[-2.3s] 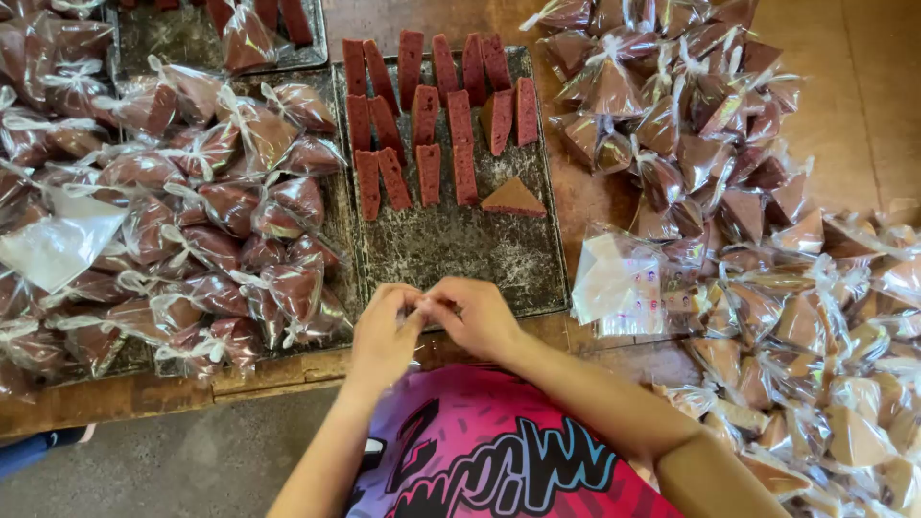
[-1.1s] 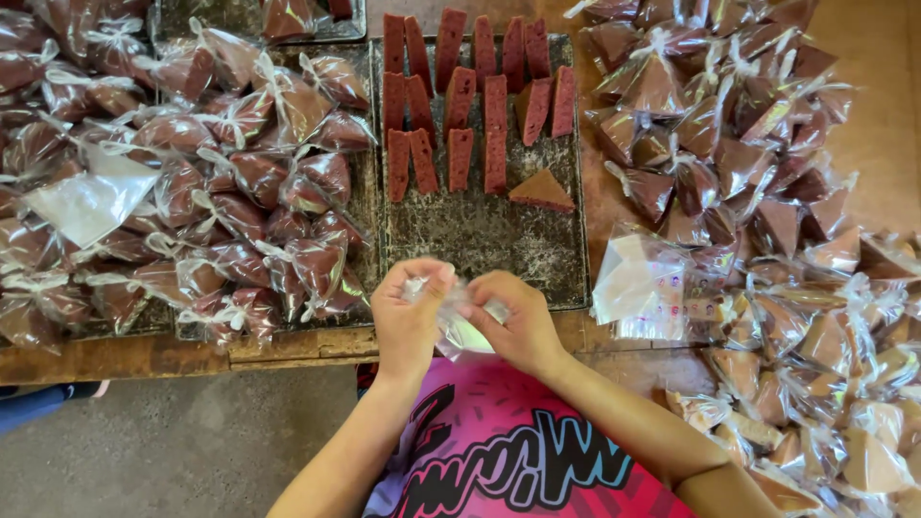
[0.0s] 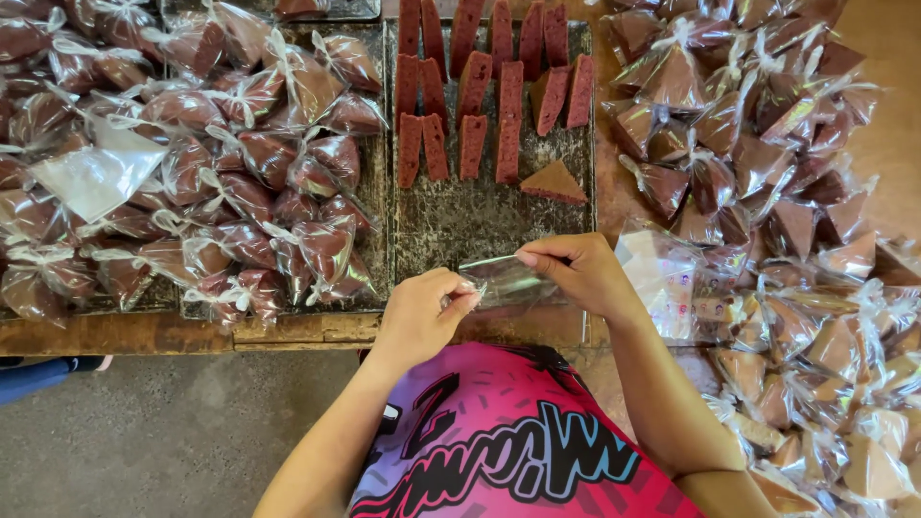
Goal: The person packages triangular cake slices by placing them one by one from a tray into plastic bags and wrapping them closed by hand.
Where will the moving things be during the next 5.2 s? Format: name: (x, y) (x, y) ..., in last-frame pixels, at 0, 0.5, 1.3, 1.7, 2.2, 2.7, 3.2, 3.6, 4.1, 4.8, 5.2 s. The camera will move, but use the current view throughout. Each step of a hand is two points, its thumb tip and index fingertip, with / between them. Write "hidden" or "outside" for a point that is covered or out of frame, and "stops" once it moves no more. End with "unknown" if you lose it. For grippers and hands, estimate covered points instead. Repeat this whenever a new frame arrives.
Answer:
bunch of clear plastic bags: (469, 294) (438, 299) (390, 307) (378, 302) (363, 295) (349, 289) (440, 356) (443, 359) (418, 324) (380, 269) (474, 320)
triangular red cake slice: (553, 181) (553, 181) (553, 181) (553, 181) (469, 267) (467, 315) (500, 320) (452, 335) (469, 337) (491, 339) hidden
clear plastic bag: (507, 281) (484, 261) (448, 277) (419, 286) (451, 284) (466, 298) (502, 321) (457, 324) (469, 328) (486, 334) hidden
left hand: (475, 297)/(471, 291) (480, 296)/(465, 292) (464, 318)/(483, 271) (398, 300)/(403, 257) (434, 287)/(442, 245) (440, 308)/(424, 295) (453, 297)/(458, 303) (428, 290)/(434, 310) (456, 301)/(457, 253) (484, 293)/(471, 293) (464, 258)/(468, 251)
right hand: (525, 262)/(521, 253) (491, 287)/(488, 273) (476, 333)/(456, 291) (581, 199)/(590, 196) (477, 289)/(486, 254) (473, 296)/(488, 289) (489, 293)/(473, 293) (488, 294)/(478, 300) (455, 278)/(456, 280) (479, 286)/(469, 294) (575, 243)/(581, 216)

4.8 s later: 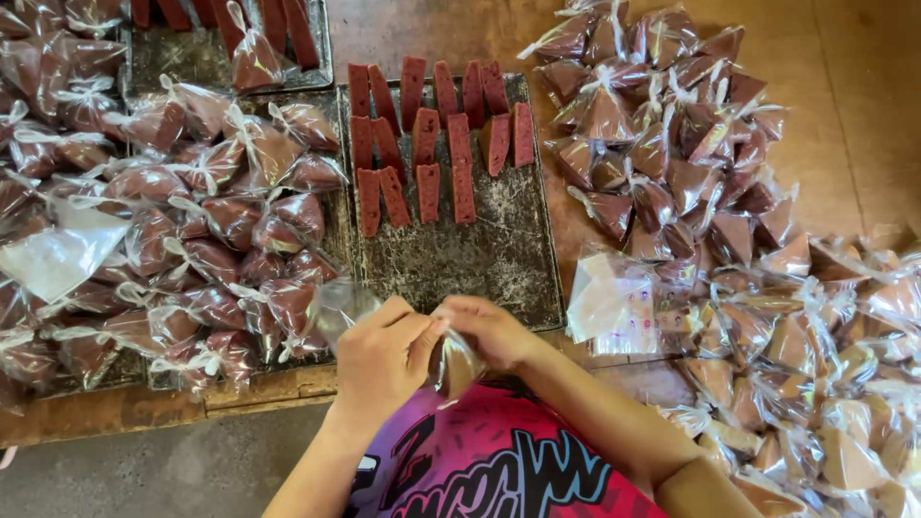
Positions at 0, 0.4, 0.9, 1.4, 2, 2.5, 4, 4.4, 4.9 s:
bunch of clear plastic bags: (343, 308) (441, 347) (378, 359) hidden hidden (352, 311) hidden (289, 350) (308, 348)
triangular red cake slice: (463, 191) (463, 191) (463, 191) (463, 191) (463, 191) (463, 191) (432, 305) (431, 331) (387, 251)
clear plastic bag: hidden hidden (455, 311) (480, 329) (463, 323) (418, 291) (431, 313) (427, 319) (394, 257)
left hand: (446, 319)/(434, 321) (424, 288)/(429, 282) (369, 289)/(367, 302) (436, 333)/(431, 327) (433, 329)/(432, 333) (405, 323)/(401, 323) (414, 321)/(421, 270) (412, 332)/(382, 323) (415, 309)/(409, 313)
right hand: (445, 314)/(436, 324) (528, 263)/(529, 238) (480, 279)/(475, 278) (474, 295)/(470, 286) (456, 281)/(457, 268) (448, 313)/(450, 288) (449, 342)/(445, 298) (443, 319)/(461, 313) (434, 297)/(425, 297)

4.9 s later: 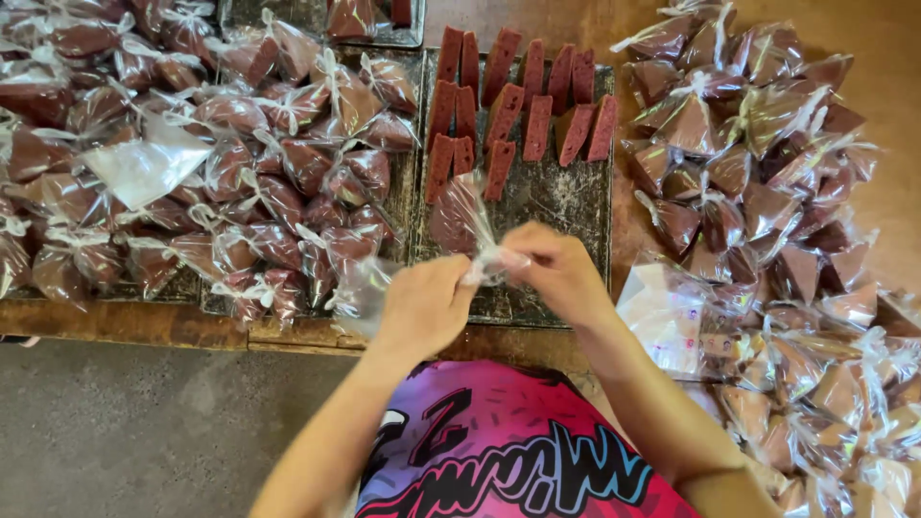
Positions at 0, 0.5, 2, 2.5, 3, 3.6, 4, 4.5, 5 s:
bunch of clear plastic bags: (363, 295) (460, 355) (492, 320) (471, 310) (478, 336) (445, 310) (423, 293) hidden hidden
triangular red cake slice: (458, 216) (486, 346) hidden hidden hidden hidden hidden hidden hidden
triangular red cake slice: (498, 170) (498, 170) (498, 170) (498, 170) (498, 170) (498, 170) (498, 170) (498, 170) (496, 204)
clear plastic bag: (463, 223) (488, 340) hidden hidden hidden hidden hidden hidden hidden
clear plastic bag: hidden hidden hidden (510, 277) (529, 296) (495, 260) (488, 270) (465, 313) (464, 299)
left hand: (470, 278)/(462, 282) (462, 306)/(470, 325) (509, 273)/(508, 263) (443, 245)/(421, 269) (494, 301)/(482, 315) (491, 299)/(468, 303) (477, 315)/(494, 295) (447, 328)/(453, 293) (449, 307)/(449, 276)
right hand: (498, 268)/(488, 267) (522, 300)/(508, 304) (665, 210)/(666, 202) (552, 256)/(549, 259) (549, 277)/(545, 266) (514, 269)/(508, 267) (506, 254)/(506, 222) (466, 359)/(458, 347) (506, 222)/(518, 200)

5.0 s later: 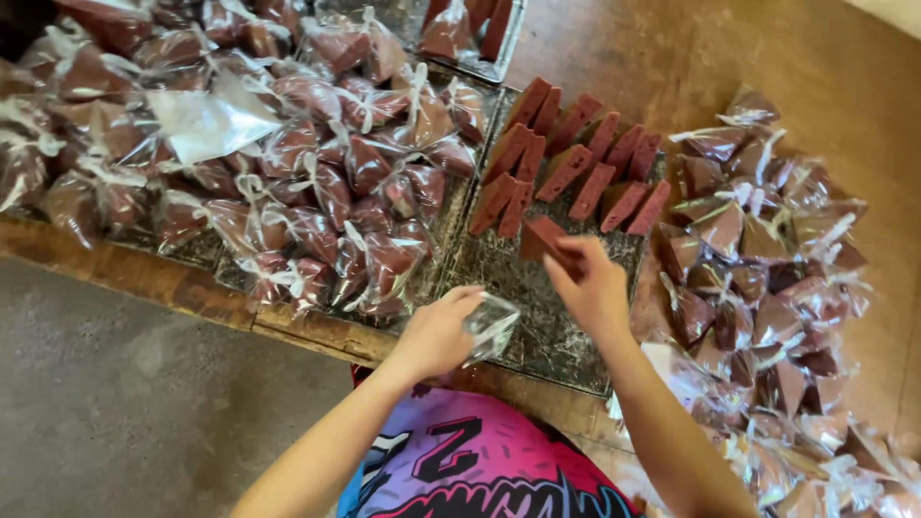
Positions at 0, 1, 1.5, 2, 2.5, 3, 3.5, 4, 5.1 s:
bunch of clear plastic bags: hidden hidden (448, 386) (469, 382) (452, 297) (509, 291) (563, 357) (469, 363) (476, 303)
triangular red cake slice: (548, 243) (523, 368) (502, 375) (506, 377) (528, 382) (549, 387) hidden hidden hidden
clear plastic bag: (489, 325) (515, 346) (501, 369) (505, 368) (525, 373) (544, 377) hidden hidden hidden
clear plastic bag: hidden hidden hidden hidden hidden hidden hidden (564, 336) (528, 291)
left hand: (473, 329)/(479, 299) (476, 369)/(508, 323) (503, 347)/(501, 350) (505, 340)/(506, 333) (513, 337)/(527, 322) (566, 346)/(556, 339) (573, 304)/(550, 313) (507, 299)/(500, 273) (511, 333)/(519, 333)
right hand: (550, 262)/(566, 244) (523, 336)/(543, 335) (528, 335)/(520, 336) (530, 369)/(528, 362) (525, 317)/(515, 317) (540, 337)/(524, 340) (571, 353)/(590, 324) (597, 311)/(592, 307) (553, 308)/(562, 290)

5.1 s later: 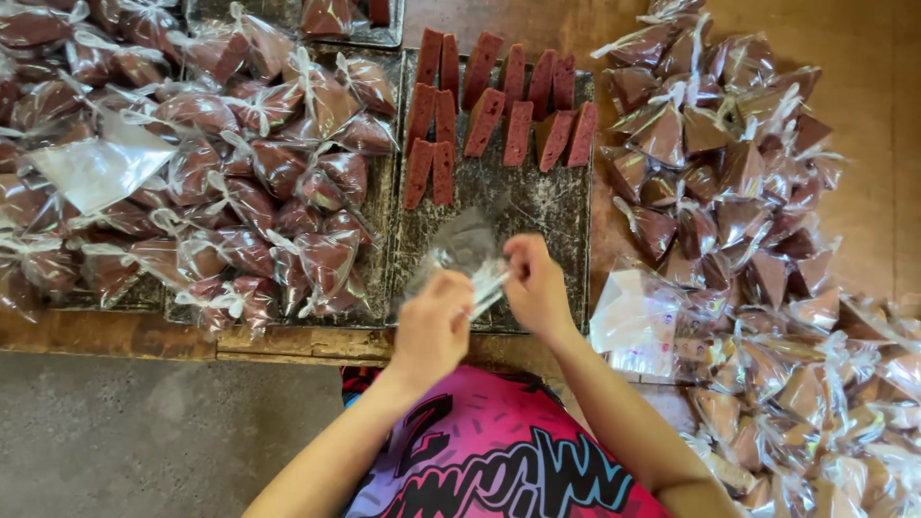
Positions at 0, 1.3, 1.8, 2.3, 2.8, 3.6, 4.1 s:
bunch of clear plastic bags: (414, 288) hidden (360, 301) (351, 311) hidden hidden hidden
triangular red cake slice: (443, 173) (487, 224) (460, 295) (472, 331) (454, 224) hidden hidden
clear plastic bag: (469, 262) (456, 320) (462, 302) (467, 318) (456, 236) (466, 336) hidden
left hand: (457, 308)/(464, 307) (428, 319)/(450, 287) (441, 310)/(455, 271) (447, 337)/(448, 287) (463, 304)/(470, 300) (464, 319)/(472, 288) (459, 316)/(457, 303)
right hand: (502, 272)/(506, 252) (487, 227)/(486, 214) (474, 343)/(477, 300) (490, 315)/(522, 317) (498, 306)/(487, 307) (464, 328)/(465, 322) (459, 311)/(460, 302)

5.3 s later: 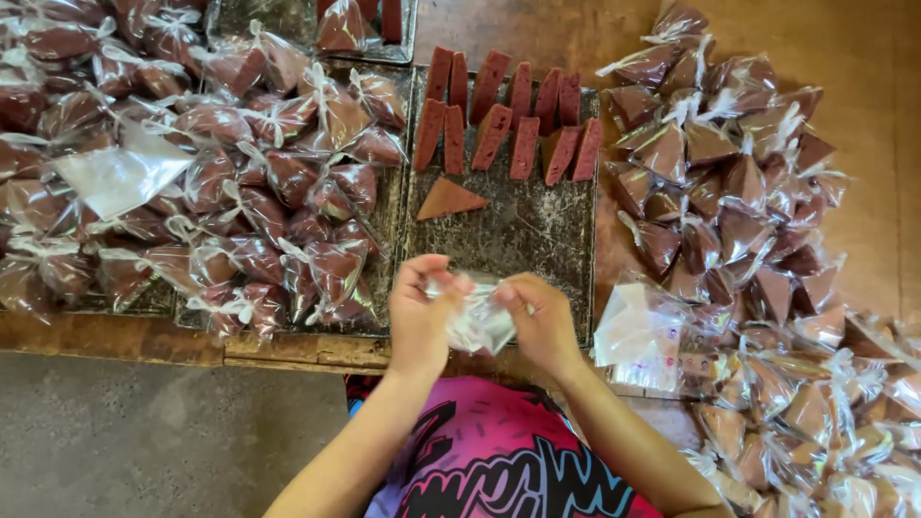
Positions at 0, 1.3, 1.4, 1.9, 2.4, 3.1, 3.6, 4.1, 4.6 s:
bunch of clear plastic bags: (469, 322) hidden hidden (408, 300) hidden hidden (385, 274) (484, 341) (450, 364)
triangular red cake slice: (448, 199) (448, 199) (448, 199) (448, 199) (448, 199) (475, 268) (485, 315) (485, 238) (479, 361)
clear plastic bag: (486, 309) (489, 312) (492, 297) (474, 298) (420, 331) (465, 315) (482, 305) (486, 246) (480, 353)
left hand: (466, 284)/(448, 267) (481, 327)/(474, 331) (479, 328)/(460, 327) (453, 326)/(472, 302) (388, 325)/(401, 280) (450, 289)/(453, 249) (466, 321)/(445, 304) (475, 308)/(481, 313) (462, 326)/(458, 345)
right hand: (501, 290)/(500, 297) (506, 297)/(501, 270) (472, 326)/(461, 316) (496, 296)/(498, 257) (445, 334)/(438, 314) (491, 288)/(500, 261) (498, 315)/(520, 315) (524, 302)/(510, 299) (512, 336)/(503, 335)

